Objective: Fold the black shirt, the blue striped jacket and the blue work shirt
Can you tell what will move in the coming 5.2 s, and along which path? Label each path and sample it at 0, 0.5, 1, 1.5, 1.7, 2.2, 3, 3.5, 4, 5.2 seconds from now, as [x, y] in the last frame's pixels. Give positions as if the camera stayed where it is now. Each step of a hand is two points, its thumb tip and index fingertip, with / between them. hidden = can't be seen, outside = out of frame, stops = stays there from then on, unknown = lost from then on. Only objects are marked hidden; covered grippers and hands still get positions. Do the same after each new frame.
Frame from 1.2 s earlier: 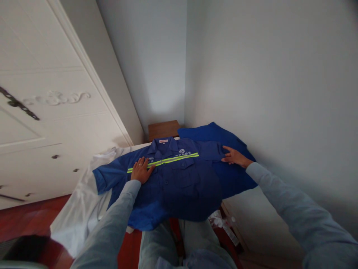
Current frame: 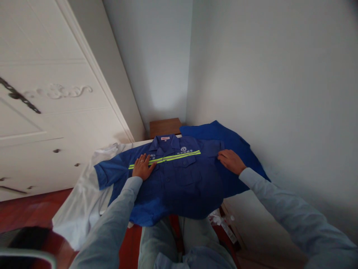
right hand: [219, 158]/[218, 160] [221, 156]/[218, 156] [170, 150]/[169, 143] [166, 147]/[169, 141] [166, 147]/[169, 141] [167, 148]/[169, 142] [167, 148]/[170, 142] [168, 147]/[169, 142] [176, 194]/[171, 179] [211, 217]/[211, 206]

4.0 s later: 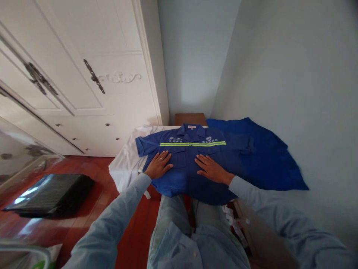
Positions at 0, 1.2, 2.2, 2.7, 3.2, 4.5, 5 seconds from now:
left hand: [171, 166]/[172, 155] [161, 193]/[159, 190] [162, 214]/[161, 210] [157, 212]/[155, 212] [156, 212]/[154, 212] [150, 221]/[152, 220] unknown
right hand: [197, 173]/[194, 161] [228, 204]/[228, 196] [234, 217]/[234, 217] [234, 217]/[233, 216] [238, 218]/[234, 215] [237, 214]/[233, 210] [242, 200]/[235, 199]

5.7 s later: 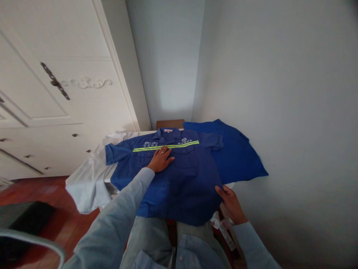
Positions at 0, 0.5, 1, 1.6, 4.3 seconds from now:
left hand: [173, 158]/[172, 151] [174, 160]/[172, 152] [174, 159]/[172, 152] [174, 159]/[172, 152] [197, 149]/[196, 143]
right hand: [216, 187]/[213, 184] [220, 189]/[218, 191] [210, 210]/[209, 210] [210, 211]/[209, 211] [223, 201]/[222, 202]

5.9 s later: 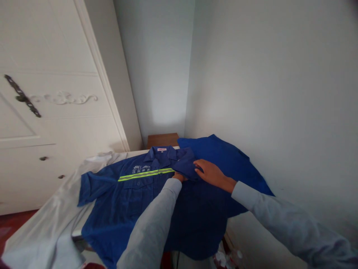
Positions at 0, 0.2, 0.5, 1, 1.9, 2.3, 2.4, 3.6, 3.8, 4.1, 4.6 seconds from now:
blue work shirt with reflective stripe: [162, 194] [161, 194] [162, 193] [162, 192] [162, 192] [162, 192] [162, 192] [160, 196] [162, 195] [161, 196] [153, 201]
right hand: [196, 169]/[192, 164] [198, 182]/[195, 173] [198, 185]/[195, 175] [189, 156]/[184, 152] [191, 168]/[190, 159] [205, 195]/[200, 180] [206, 197]/[201, 182] [205, 197]/[203, 185] [170, 198]/[167, 190] [121, 197]/[120, 191] [138, 179]/[136, 175]

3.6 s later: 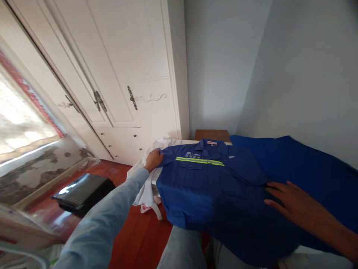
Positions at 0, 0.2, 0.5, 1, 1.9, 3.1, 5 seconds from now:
left hand: [165, 155]/[164, 154] [158, 155]/[155, 159] [160, 154]/[157, 155] [183, 161]/[184, 159] [170, 178]/[174, 172] [174, 178]/[174, 169] [178, 215]/[173, 210]
right hand: [262, 202]/[260, 190] [221, 184]/[217, 177] [179, 169]/[178, 165] [191, 160]/[189, 157] [192, 153]/[190, 148] [170, 159]/[170, 153] [259, 256]/[261, 247]

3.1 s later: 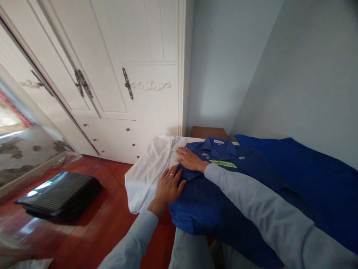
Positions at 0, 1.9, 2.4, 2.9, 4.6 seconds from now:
blue work shirt with reflective stripe: [214, 183] [215, 177] [215, 180] [220, 183] [247, 191]
left hand: [185, 181]/[182, 170] [184, 221]/[177, 214] [181, 215]/[177, 208] [185, 216]/[180, 212] [178, 180]/[173, 176]
right hand: [177, 159]/[175, 151] [275, 260]/[272, 249] outside/[285, 265] outside unknown

